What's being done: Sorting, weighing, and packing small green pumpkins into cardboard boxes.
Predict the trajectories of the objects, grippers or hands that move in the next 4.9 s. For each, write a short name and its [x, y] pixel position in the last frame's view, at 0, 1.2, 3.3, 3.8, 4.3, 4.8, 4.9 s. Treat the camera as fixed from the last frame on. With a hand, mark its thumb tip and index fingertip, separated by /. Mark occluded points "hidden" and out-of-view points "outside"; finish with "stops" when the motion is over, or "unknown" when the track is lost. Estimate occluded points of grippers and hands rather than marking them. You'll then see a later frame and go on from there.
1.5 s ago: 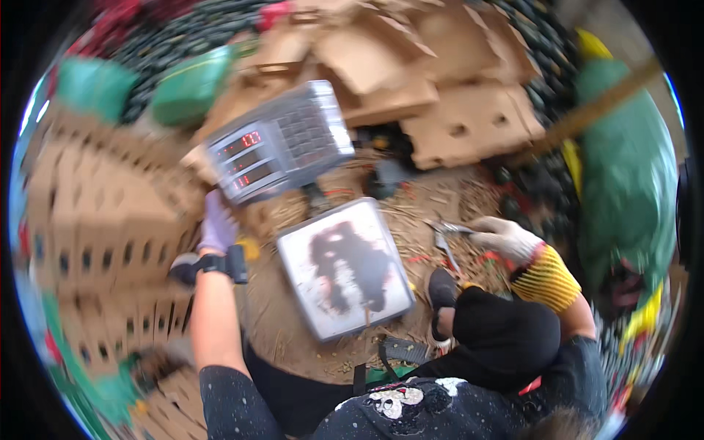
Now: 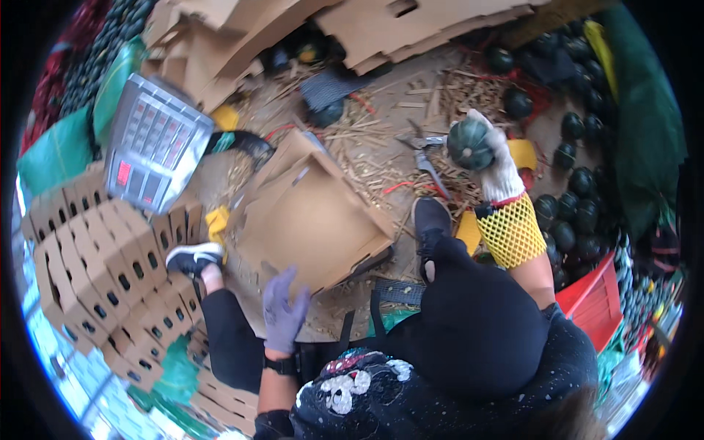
cardboard tray box: [310, 220] [318, 269] [309, 223] stops
small green pumpkin: [471, 144] [398, 161] stops
small green pumpkin: hidden hidden [546, 111] [321, 225] [352, 229] stops
small green pumpkin: hidden hidden hidden hidden [545, 138] [266, 236] [269, 226]
small green pumpkin: hidden hidden hidden hidden [547, 76] [511, 60] [512, 63]
left hand: [305, 292]/[291, 270] [267, 239]/[256, 231] [395, 190]/[366, 145] [292, 237]/[309, 211] [332, 237]/[318, 208] [259, 233]/[244, 217] [269, 223]/[246, 212]
right hand: [489, 132]/[470, 114] [290, 208]/[291, 204] [538, 122]/[551, 99] [524, 47]/[533, 33] [565, 127]/[548, 115] [508, 69]/[519, 56] [506, 72]/[516, 56]

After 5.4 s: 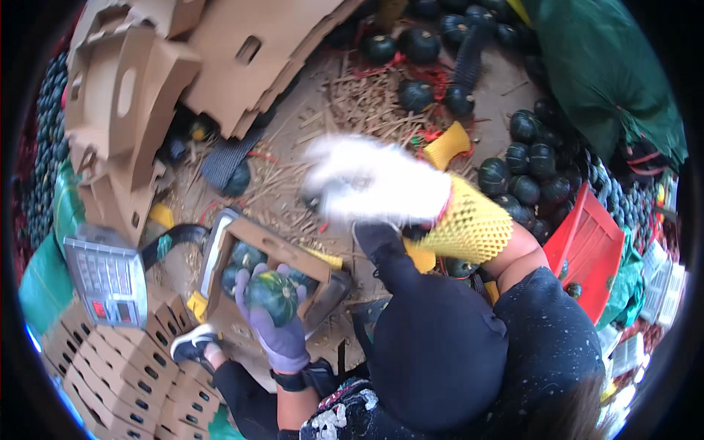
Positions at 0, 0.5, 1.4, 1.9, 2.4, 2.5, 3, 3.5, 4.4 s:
small green pumpkin: [311, 199] [311, 199] [325, 193] [255, 284] [247, 297] [247, 297] [267, 273] [267, 308] [269, 150]
small green pumpkin: [271, 297] [282, 302] [277, 321] stops
small green pumpkin: [415, 95] [373, 126] [284, 303] stops
green pumpkin with yellow patch: [419, 45] [419, 45] [419, 45] [419, 45] [419, 45] [419, 45] [419, 45] [419, 45] [334, 183]
left hand: [250, 306]/[235, 277] [301, 305]/[266, 286] [252, 317]/[235, 311] [262, 295]/[251, 291] [319, 331]/[302, 310] [298, 311]/[298, 308] [303, 268]/[253, 249] [269, 312]/[249, 266] [261, 266]/[281, 220]
right hand: [351, 200]/[332, 172] [364, 155]/[363, 121] [333, 146]/[310, 165] [293, 281]/[255, 272] [344, 182]/[342, 147] [355, 182]/[346, 146] [354, 179]/[348, 163] [414, 115]/[426, 95] [362, 156]/[318, 150]

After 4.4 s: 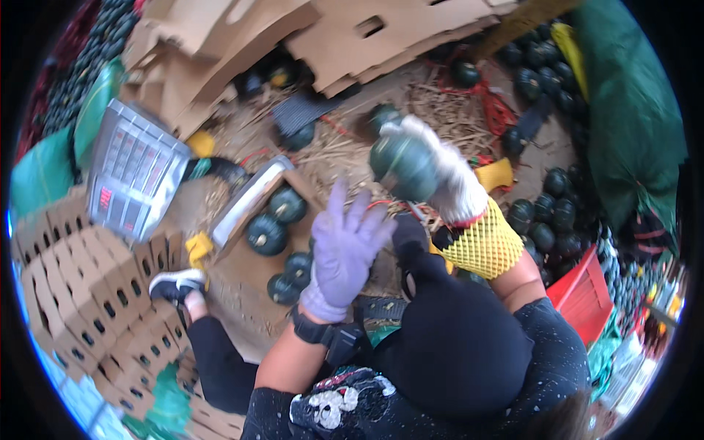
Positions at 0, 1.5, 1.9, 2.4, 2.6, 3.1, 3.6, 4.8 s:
metal pruning shears: hidden [412, 191] [359, 253] [336, 204] [315, 204] [321, 201] [349, 237] [316, 263]
green pumpkin with yellow patch: [405, 165] [245, 264] [242, 270] stops
left hand: [315, 215]/[344, 182] [253, 259]/[223, 254] [342, 257]/[340, 241] [311, 263]/[293, 243] [300, 219]/[278, 195] [301, 247]/[292, 232] [339, 254]/[319, 225] [315, 271]/[292, 251]
right hand: [443, 148]/[404, 132] [423, 210]/[417, 171] [373, 249]/[342, 234] [359, 206]/[332, 188] [334, 195]/[307, 187] [347, 206]/[318, 190] [376, 235]/[349, 227] [333, 257]/[317, 249]

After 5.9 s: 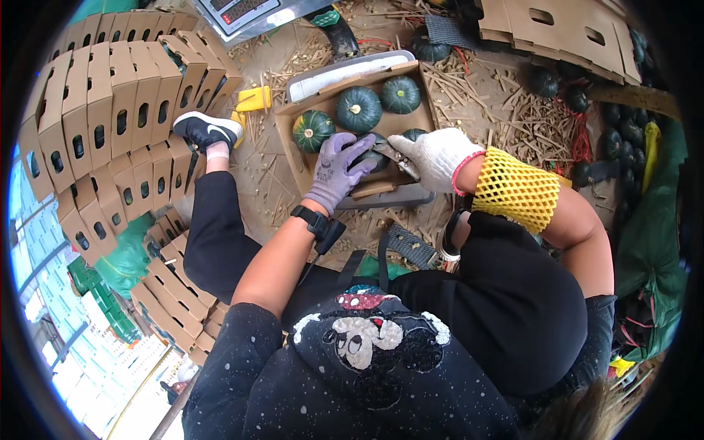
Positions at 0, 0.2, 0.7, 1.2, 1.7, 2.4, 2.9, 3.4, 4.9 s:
cardboard tray box: [357, 134] [357, 134] [357, 134] [357, 134] [357, 134] [357, 134] [357, 134] [302, 122] [278, 229]
metal pruning shears: [396, 157] [398, 158] [412, 160] [372, 116] [362, 166] [349, 177] [514, 122] stops
small green pumpkin: [400, 95] [400, 95] [400, 95] [400, 95] [400, 95] [400, 95] [400, 95] [356, 0] [271, 198]
small green pumpkin: [415, 137] [415, 137] [415, 137] [415, 137] [415, 137] [415, 137] [415, 137] [406, 105] [286, 219]
small green pumpkin: [359, 109] [359, 109] [359, 109] [359, 109] [359, 109] [359, 109] [359, 109] [288, 72] [256, 219]
small green pumpkin: [335, 173] [335, 173] [335, 173] [335, 173] [335, 173] [335, 173] [335, 173] [268, 217] hidden
small green pumpkin: [373, 154] [373, 154] [373, 154] [373, 154] [373, 154] [373, 154] [373, 154] [328, 159] [297, 239]
green pumpkin with yellow patch: [313, 131] [313, 131] [313, 131] [313, 131] [313, 131] [313, 131] [313, 131] [240, 151] [270, 235]
left hand: [371, 166]/[371, 137] [370, 167]/[372, 138] [370, 229]/[370, 218] [358, 125]/[353, 96] [360, 238]/[361, 214] [319, 185]/[316, 169] [286, 188]/[288, 180] [273, 205]/[286, 179] [313, 247]/[316, 247]
right hand: [418, 168]/[396, 141] [415, 164]/[400, 140] [433, 168]/[417, 145] [394, 129]/[374, 102] [381, 163]/[361, 150] [374, 181]/[355, 158] [468, 128]/[490, 95] [447, 90]/[428, 18] [383, 211]/[351, 111]

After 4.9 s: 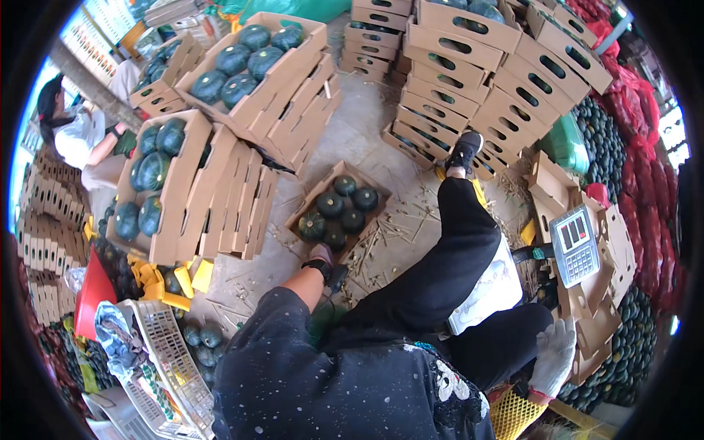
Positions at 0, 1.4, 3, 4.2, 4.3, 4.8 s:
left hand: [329, 253]/[326, 254] [382, 276]/[377, 268] [547, 271]/[550, 260] [468, 231]/[452, 239] [467, 233]/[450, 240] [519, 274]/[531, 259]
right hand: [572, 335]/[569, 317] [546, 335]/[551, 312] [565, 405]/[572, 392] [550, 325]/[561, 322] [513, 303]/[527, 291] [510, 362]/[521, 359]

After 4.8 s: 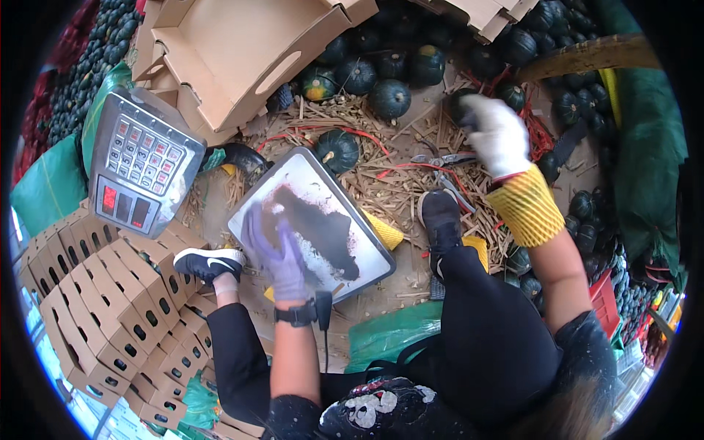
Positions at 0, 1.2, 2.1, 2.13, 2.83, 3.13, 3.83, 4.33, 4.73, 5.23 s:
small green pumpkin: [462, 106] [462, 106] [454, 99] [448, 100] [303, 217] stops
striped green pumpkin: [336, 151] [462, 135] [384, 150] stops
small green pumpkin: [388, 99] [388, 99] [388, 99] [388, 99] [327, 176] [314, 266] [333, 258] [350, 250] stops
small green pumpkin: [355, 76] [355, 76] [355, 76] [355, 76] [355, 76] [345, 78] [332, 251] [275, 256] [278, 250] [283, 243]
small green pumpkin: hidden hidden [481, 63] [481, 63] [481, 63] [481, 63] [481, 63] [450, 69] [368, 167] [318, 283]
green pumpkin with orange patch: [318, 84] [318, 84] [318, 84] [318, 84] [318, 84] [318, 84] [318, 84] [318, 84] [318, 84] [299, 98]
left hand: [277, 225]/[243, 211] [278, 323]/[281, 312] [347, 301]/[334, 274] [347, 299]/[330, 272] [313, 236]/[256, 221] [293, 258]/[294, 244] [310, 263]/[305, 221] [277, 250]/[252, 241] [316, 258]/[262, 230] [297, 280]/[295, 266]
right hand: [469, 133]/[464, 107] [494, 115]/[445, 110] [443, 110]/[445, 85] [437, 106]/[435, 86] [345, 197]/[331, 159] [347, 86]/[333, 67] [379, 182]/[366, 155] [444, 83]/[445, 50] [410, 188]/[382, 152] [299, 106]/[296, 84]

